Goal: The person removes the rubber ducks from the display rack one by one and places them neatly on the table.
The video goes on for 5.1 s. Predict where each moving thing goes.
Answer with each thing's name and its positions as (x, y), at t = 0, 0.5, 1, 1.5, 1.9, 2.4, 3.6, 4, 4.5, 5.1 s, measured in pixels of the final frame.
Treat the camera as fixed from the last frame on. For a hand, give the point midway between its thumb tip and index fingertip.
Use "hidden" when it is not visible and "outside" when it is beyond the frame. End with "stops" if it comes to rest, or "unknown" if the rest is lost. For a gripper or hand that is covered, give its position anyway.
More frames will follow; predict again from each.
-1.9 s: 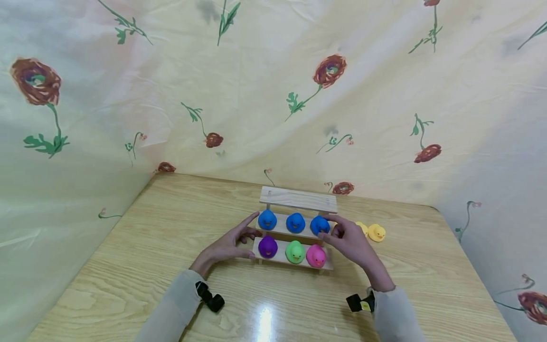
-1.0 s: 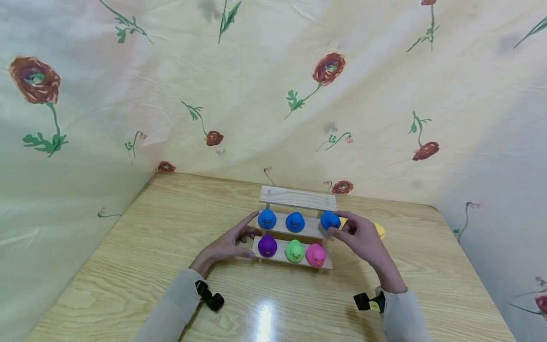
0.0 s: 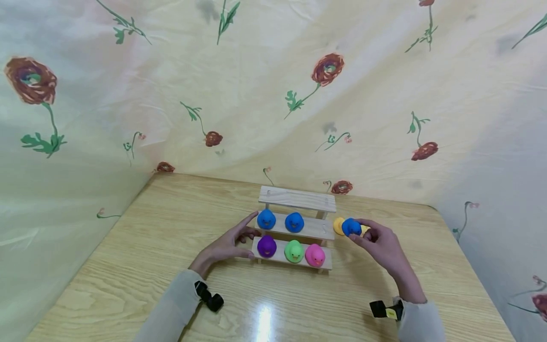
blue rubber duck: (351, 228) (349, 234) (347, 239) (344, 242) stops
right hand: (361, 228) (358, 235) (356, 239) (353, 242) (352, 244) (353, 243) (363, 224) (354, 213) (329, 205) (306, 211)

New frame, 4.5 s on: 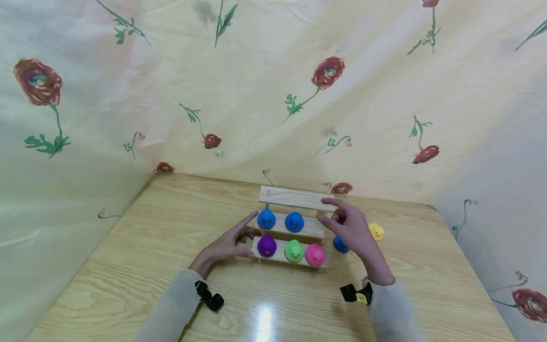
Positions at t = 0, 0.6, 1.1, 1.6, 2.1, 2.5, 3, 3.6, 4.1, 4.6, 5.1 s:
blue rubber duck: (294, 222) (294, 222) (294, 222) (294, 223) (295, 225) (297, 225) (307, 225) (326, 226) (336, 226) (347, 228) (356, 233)
right hand: (330, 210) (306, 216) (301, 220) (300, 223) (300, 226) (302, 226) (313, 226) (334, 228) (344, 227) (356, 228) (365, 232)

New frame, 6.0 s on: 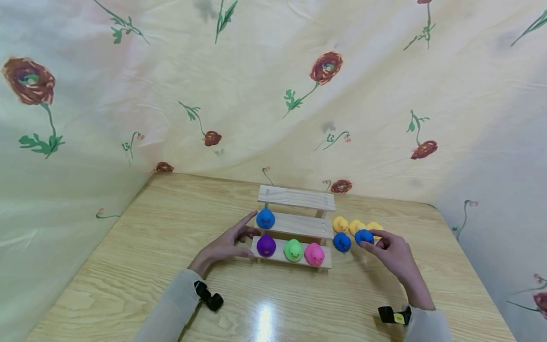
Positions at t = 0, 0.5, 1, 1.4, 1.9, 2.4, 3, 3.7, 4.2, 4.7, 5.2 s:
right hand: (373, 236) (373, 241) (372, 243) (371, 242) (371, 240) (373, 234) (363, 222) (327, 212) (305, 211) (286, 213) (277, 214)

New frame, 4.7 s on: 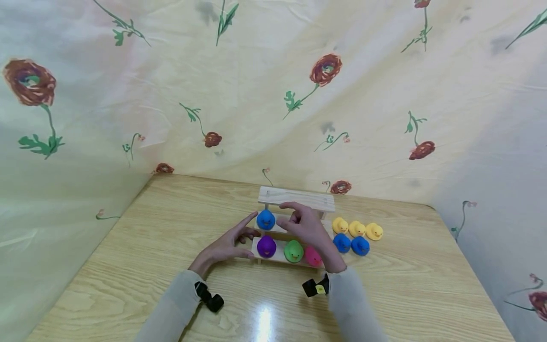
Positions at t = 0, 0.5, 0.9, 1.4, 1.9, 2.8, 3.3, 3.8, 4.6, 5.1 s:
blue rubber duck: (266, 220) (266, 220) (266, 219) (266, 219) (267, 219) (276, 215) (289, 216) (302, 218) (326, 222) (337, 224)
right hand: (286, 215) (277, 215) (272, 217) (272, 218) (273, 219) (282, 216) (295, 217) (310, 219) (334, 222) (345, 226)

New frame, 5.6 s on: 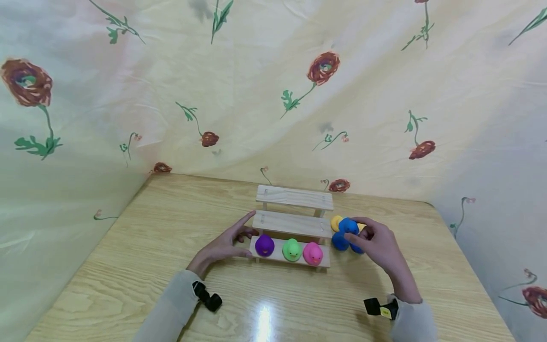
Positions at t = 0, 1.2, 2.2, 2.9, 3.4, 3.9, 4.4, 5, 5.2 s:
blue rubber duck: (349, 228) (379, 241) (379, 250) stops
right hand: (355, 228) (387, 240) (388, 249) (387, 251) (390, 245) (386, 237) (362, 240) (324, 254) (320, 257)

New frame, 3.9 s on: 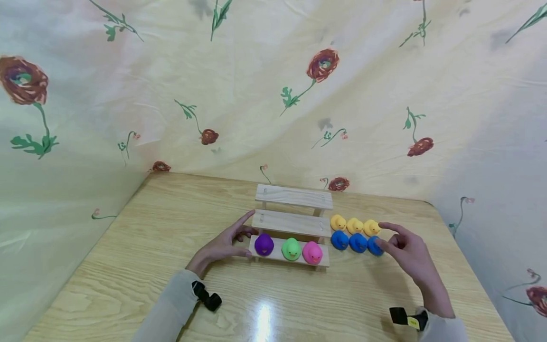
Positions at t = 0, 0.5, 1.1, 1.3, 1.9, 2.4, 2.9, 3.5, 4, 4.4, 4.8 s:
pink rubber duck: (312, 253) (312, 253) (312, 253) (312, 253) (313, 252) (313, 251) (319, 249) (335, 242) (344, 243) (346, 246) (344, 252)
right hand: (386, 232) (362, 235) (325, 250) (321, 252) (319, 254) (322, 254) (326, 252) (344, 245) (351, 246) (354, 250) (353, 254)

